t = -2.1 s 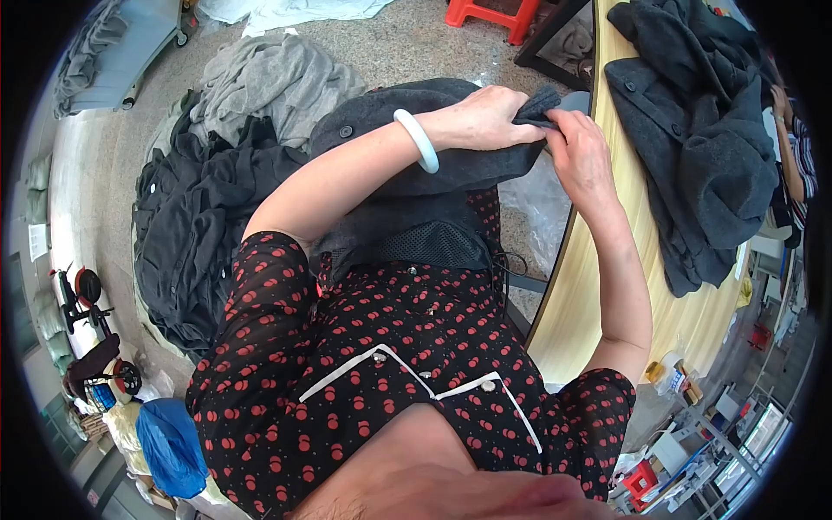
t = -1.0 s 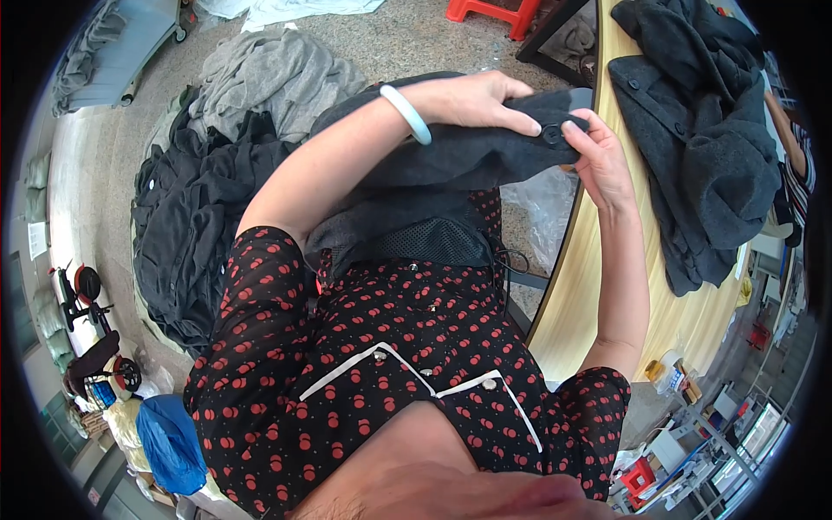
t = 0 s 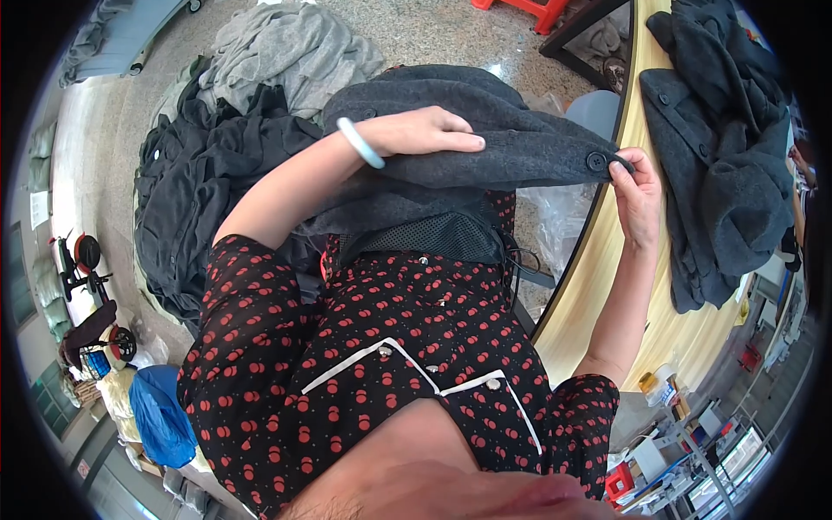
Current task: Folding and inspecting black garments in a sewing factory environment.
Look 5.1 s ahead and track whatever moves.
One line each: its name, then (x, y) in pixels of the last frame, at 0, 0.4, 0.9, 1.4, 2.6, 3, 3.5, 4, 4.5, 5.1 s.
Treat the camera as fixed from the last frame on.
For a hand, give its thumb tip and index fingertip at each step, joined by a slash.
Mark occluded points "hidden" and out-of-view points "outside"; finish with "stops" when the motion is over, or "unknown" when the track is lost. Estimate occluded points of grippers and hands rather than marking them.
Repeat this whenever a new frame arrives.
dark gray buttoned cardigan: (442, 156) (439, 158) (441, 159) (432, 157) (427, 145) (424, 145) (434, 139) (444, 150) (427, 156) (412, 155)
left hand: (479, 143)/(469, 152) (423, 175)/(414, 166) (511, 138)/(504, 135) (489, 153)/(482, 138) (506, 144)/(499, 140) (505, 144)/(496, 139) (500, 163)/(490, 148) (496, 153)/(497, 142) (478, 145)/(467, 135) (431, 125)/(426, 127)
right hand: (612, 163)/(614, 155) (582, 199)/(585, 196) (583, 192)/(587, 185) (486, 179)/(497, 172) (507, 169)/(514, 159) (512, 159)/(519, 150) (515, 162)/(521, 165) (522, 160)/(521, 156) (531, 152)/(534, 149) (497, 139)/(496, 126)

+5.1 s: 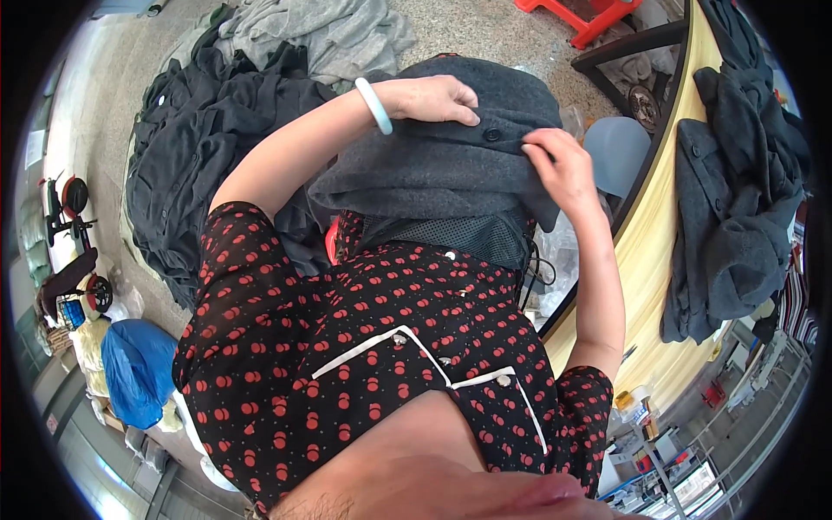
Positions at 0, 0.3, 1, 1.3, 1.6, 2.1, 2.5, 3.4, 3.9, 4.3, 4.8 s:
dark gray buttoned cardigan: (449, 149) (442, 149) (442, 148) (443, 149) (445, 149) (446, 152) (450, 153) (433, 143) (427, 150) stops
left hand: (475, 124)/(466, 124) (469, 110)/(470, 94) (478, 113)/(468, 96) (488, 115)/(474, 109) (489, 112)/(478, 113) (476, 138)/(469, 116) (472, 131)/(467, 118) (409, 88)/(409, 85) (401, 104)/(404, 94) (397, 112)/(400, 106) (400, 111)/(398, 99)
right hand: (535, 151)/(537, 138) (498, 156)/(499, 133) (482, 140)/(487, 132) (496, 132)/(490, 120) (493, 131)/(493, 115) (494, 137)/(498, 122) (497, 137)/(498, 126) (479, 122)/(472, 102) (441, 134)/(439, 122) (424, 142)/(431, 132) (403, 139)/(399, 128)

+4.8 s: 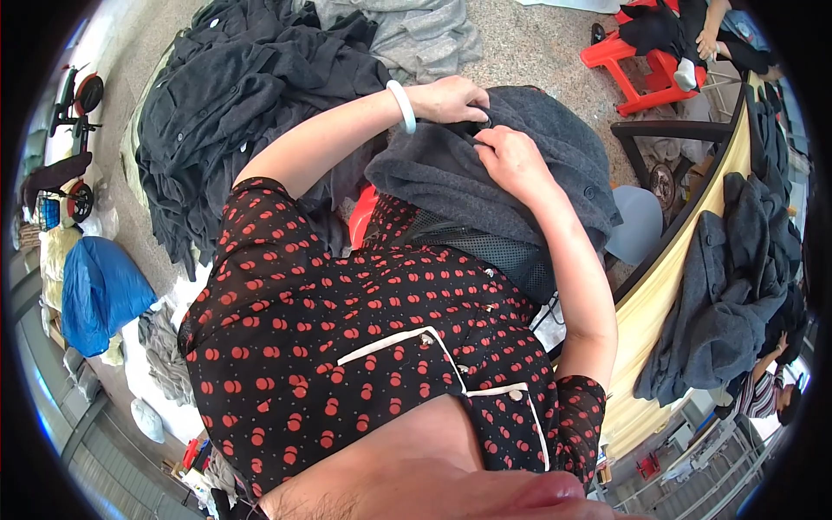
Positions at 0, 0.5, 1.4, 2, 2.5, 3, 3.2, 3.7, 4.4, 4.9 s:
dark gray buttoned cardigan: (491, 166) (516, 173) (509, 175) (504, 157) (507, 165) (508, 168) (509, 167) (510, 167) (512, 164) (499, 174)
left hand: (483, 119)/(482, 107) (477, 121)/(473, 119) (486, 153)/(486, 130) (485, 147)/(481, 130) (478, 146)/(482, 126) (475, 142)/(481, 125) (474, 140)/(482, 126) (474, 144)/(481, 132) (474, 149)/(499, 94) (480, 108)/(481, 79)
right hand: (482, 146)/(480, 135) (483, 142)/(481, 138) (503, 144)/(503, 144) (498, 137)/(502, 139) (498, 142)/(498, 133) (498, 141)/(500, 141) (498, 141)/(497, 137) (499, 140)/(501, 133) (506, 177)/(509, 161) (578, 179)/(572, 169)

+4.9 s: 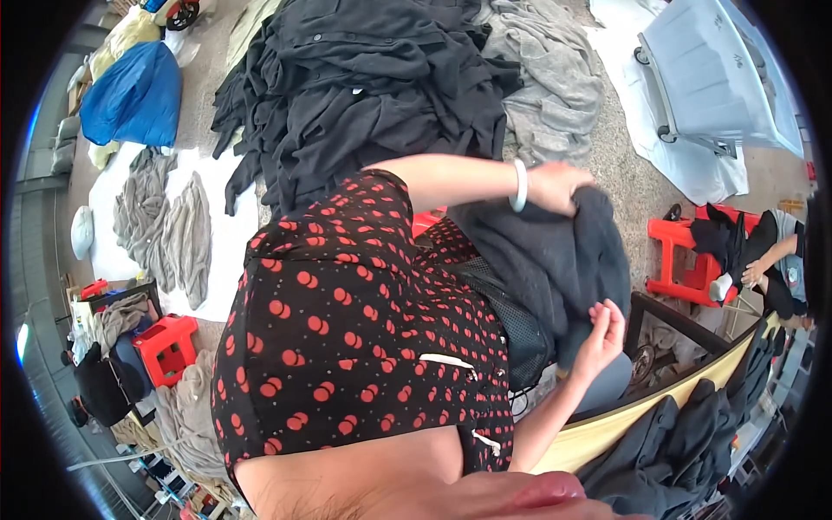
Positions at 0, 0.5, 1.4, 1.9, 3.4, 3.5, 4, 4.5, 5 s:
dark gray buttoned cardigan: (553, 266) outside hidden hidden hidden hidden hidden hidden hidden
dark gray buttoned cardigan: (689, 455) (689, 455) outside outside outside outside outside hidden (761, 432)
left hand: (575, 210)/(591, 191) outside (643, 201)/(641, 199) (705, 355)/(694, 352) (601, 454)/(606, 448) (641, 474)/(652, 466) (698, 518)/(705, 510) unknown

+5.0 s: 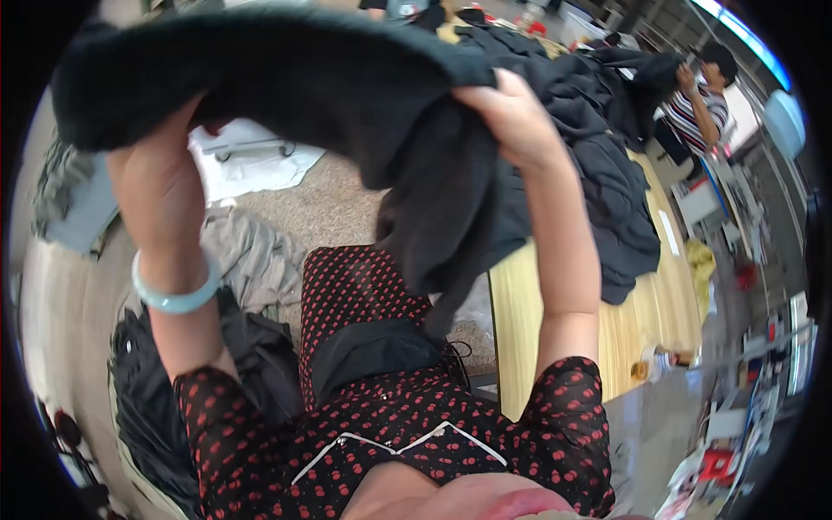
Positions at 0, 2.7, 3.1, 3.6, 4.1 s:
dark gray buttoned cardigan: (364, 117) (316, 305) (290, 334) (304, 310) (340, 305)
left hand: (194, 93)/(189, 57) (111, 286)/(116, 266) (128, 338)/(133, 316) (143, 320)/(148, 303) (260, 335)/(254, 317)
right hand: (455, 85)/(438, 71) (327, 236)/(326, 220) (362, 348)/(353, 335) (312, 341)/(305, 323) (330, 369)/(343, 365)

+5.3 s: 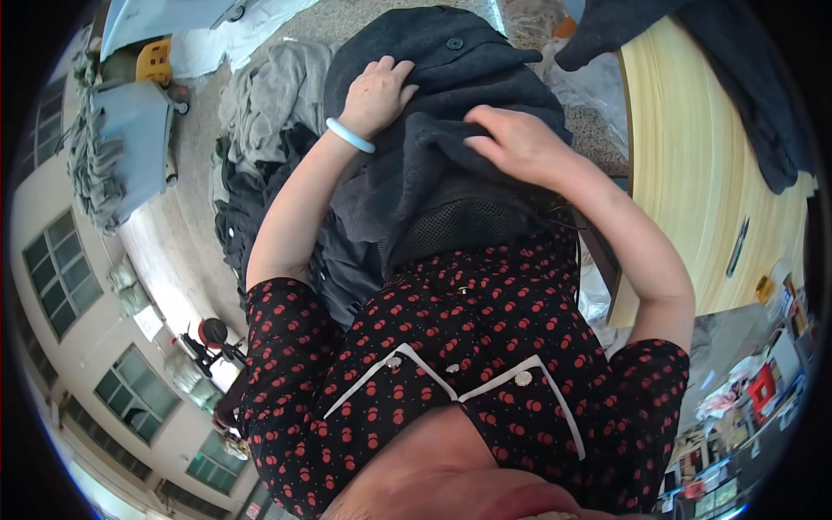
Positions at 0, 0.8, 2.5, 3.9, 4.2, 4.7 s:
dark gray buttoned cardigan: (435, 117) (429, 134) (449, 126) (450, 130) (444, 121) (437, 117)
clear plastic cup of tea: (768, 283) (768, 283) (762, 286) (773, 260) outside outside
left hand: (412, 86)/(408, 66) (349, 205)/(353, 201) (494, 78)/(483, 71) stops
right hand: (476, 142)/(475, 121) (460, 201)/(456, 188) (750, 285)/(749, 312) (741, 268)/(806, 224) unknown

